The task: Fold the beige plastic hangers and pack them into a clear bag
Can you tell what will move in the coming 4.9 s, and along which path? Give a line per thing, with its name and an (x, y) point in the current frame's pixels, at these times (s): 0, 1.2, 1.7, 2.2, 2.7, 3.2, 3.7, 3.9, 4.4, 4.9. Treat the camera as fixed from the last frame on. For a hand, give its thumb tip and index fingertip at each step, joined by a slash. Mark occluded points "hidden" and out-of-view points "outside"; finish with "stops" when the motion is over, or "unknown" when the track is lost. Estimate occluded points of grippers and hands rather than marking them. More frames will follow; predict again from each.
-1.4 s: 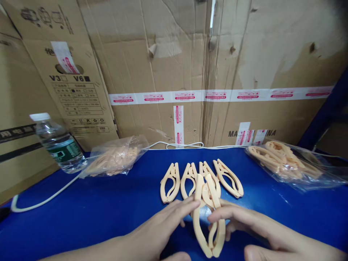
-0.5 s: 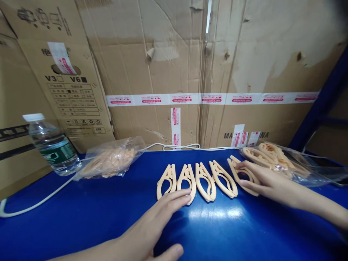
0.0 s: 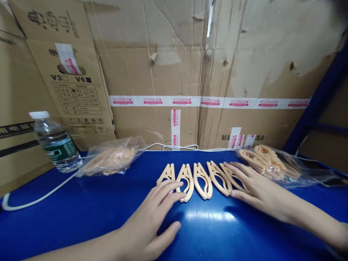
beige folding hanger: (236, 178) (228, 175) (211, 158) (211, 161) stops
beige folding hanger: (219, 178) (214, 176) (199, 158) stops
beige folding hanger: (202, 181) (198, 178) (185, 160) stops
beige folding hanger: (185, 182) (182, 179) (172, 157) stops
beige folding hanger: (166, 178) (164, 179) (159, 158) stops
clear plastic bag: (113, 154) (113, 154) (113, 154) (113, 154) (116, 154) (187, 197) (187, 211) (195, 218) (197, 221) (195, 211)
left hand: (174, 222)/(188, 197) (196, 229)/(192, 188) (179, 178)/(179, 162) (148, 167)/(156, 156) (140, 159)/(145, 157) (178, 229)/(183, 237) (176, 238)/(190, 211) (178, 257)/(194, 218) outside/(197, 239) outside/(195, 225)
right hand: (229, 190)/(225, 164) (213, 210)/(203, 179) (190, 174)/(188, 159) (201, 205)/(193, 181) (201, 205)/(194, 181) (206, 189)/(201, 171) (210, 199)/(198, 183) (212, 204)/(202, 187) (219, 167)/(207, 181) (219, 176)/(208, 170)

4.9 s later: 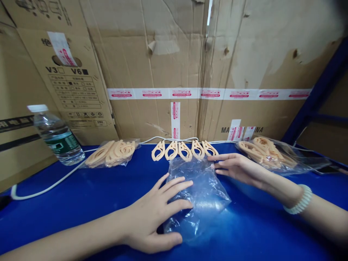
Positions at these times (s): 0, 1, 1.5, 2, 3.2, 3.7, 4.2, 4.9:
beige folding hanger: (210, 150) (218, 158) (241, 169) hidden (206, 180) stops
beige folding hanger: (197, 150) (197, 150) (197, 150) (197, 150) (197, 150) (199, 163) (209, 233) (181, 178)
left hand: (176, 240)/(195, 209) (166, 214)/(173, 220) (176, 224)/(187, 219) (178, 224)/(189, 216) (177, 230)/(191, 210) (177, 229)/(191, 207) (177, 226)/(191, 204) (175, 225)/(192, 195)
right hand: (218, 164)/(208, 160) (227, 156)/(220, 155) (263, 163)/(253, 161) unknown

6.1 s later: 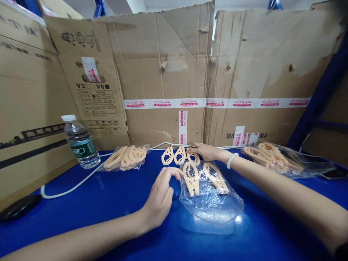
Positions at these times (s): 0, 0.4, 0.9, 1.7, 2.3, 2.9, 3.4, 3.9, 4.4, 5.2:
beige folding hanger: (193, 156) (207, 156) (229, 167) (199, 191) (189, 177) stops
beige folding hanger: (180, 155) (180, 155) (180, 155) (180, 155) (180, 155) (182, 157) (213, 157) (231, 207) (211, 174) (207, 174)
left hand: (170, 190)/(179, 184) (171, 176)/(159, 191) (175, 175)/(164, 196) (186, 191)/(185, 198) (185, 193)/(188, 202) (183, 197)/(197, 206) (188, 196)/(202, 197) (189, 198)/(201, 194) (189, 200)/(202, 196) (187, 200)/(195, 202)
right hand: (200, 154)/(187, 153) (219, 158)/(212, 156) (250, 165)/(243, 161) (205, 223)/(204, 222) (195, 166)/(191, 168) (192, 157)/(182, 155) (227, 151)/(224, 149) (261, 234)/(251, 244) (214, 196)/(215, 198) (167, 157)/(164, 156)

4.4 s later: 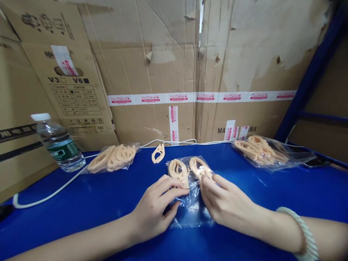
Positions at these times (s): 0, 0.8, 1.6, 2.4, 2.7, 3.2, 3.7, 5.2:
beige folding hanger: (158, 153) (156, 155) (210, 203) (193, 170) (193, 170) (196, 174) (197, 173) hidden
clear plastic bag: (193, 191) (196, 194) (193, 189) (196, 187) (191, 175) (193, 177) (193, 175) (259, 144)
left hand: (177, 199)/(190, 194) (175, 199)/(183, 201) (173, 191)/(187, 187) (168, 205)/(174, 201) (168, 189)/(166, 195) (169, 189)/(173, 196) (174, 189)/(178, 193) (245, 134)/(240, 132)
right hand: (203, 193)/(204, 194) (158, 156)/(155, 154) (245, 223)/(224, 221) (225, 188)/(219, 190) (219, 179)/(225, 183) (214, 176)/(216, 180) (217, 182)/(218, 187) unknown

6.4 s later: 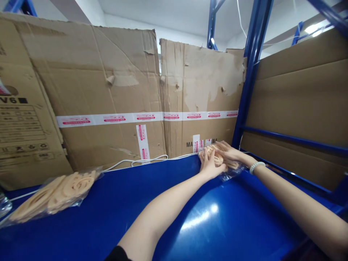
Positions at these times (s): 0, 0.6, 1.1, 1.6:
clear bag of beige hangers: (53, 195) (53, 195) (65, 195) (70, 187)
left hand: (225, 166)/(213, 150) (113, 176)/(121, 168) (51, 185)/(45, 182) (57, 172)/(54, 167)

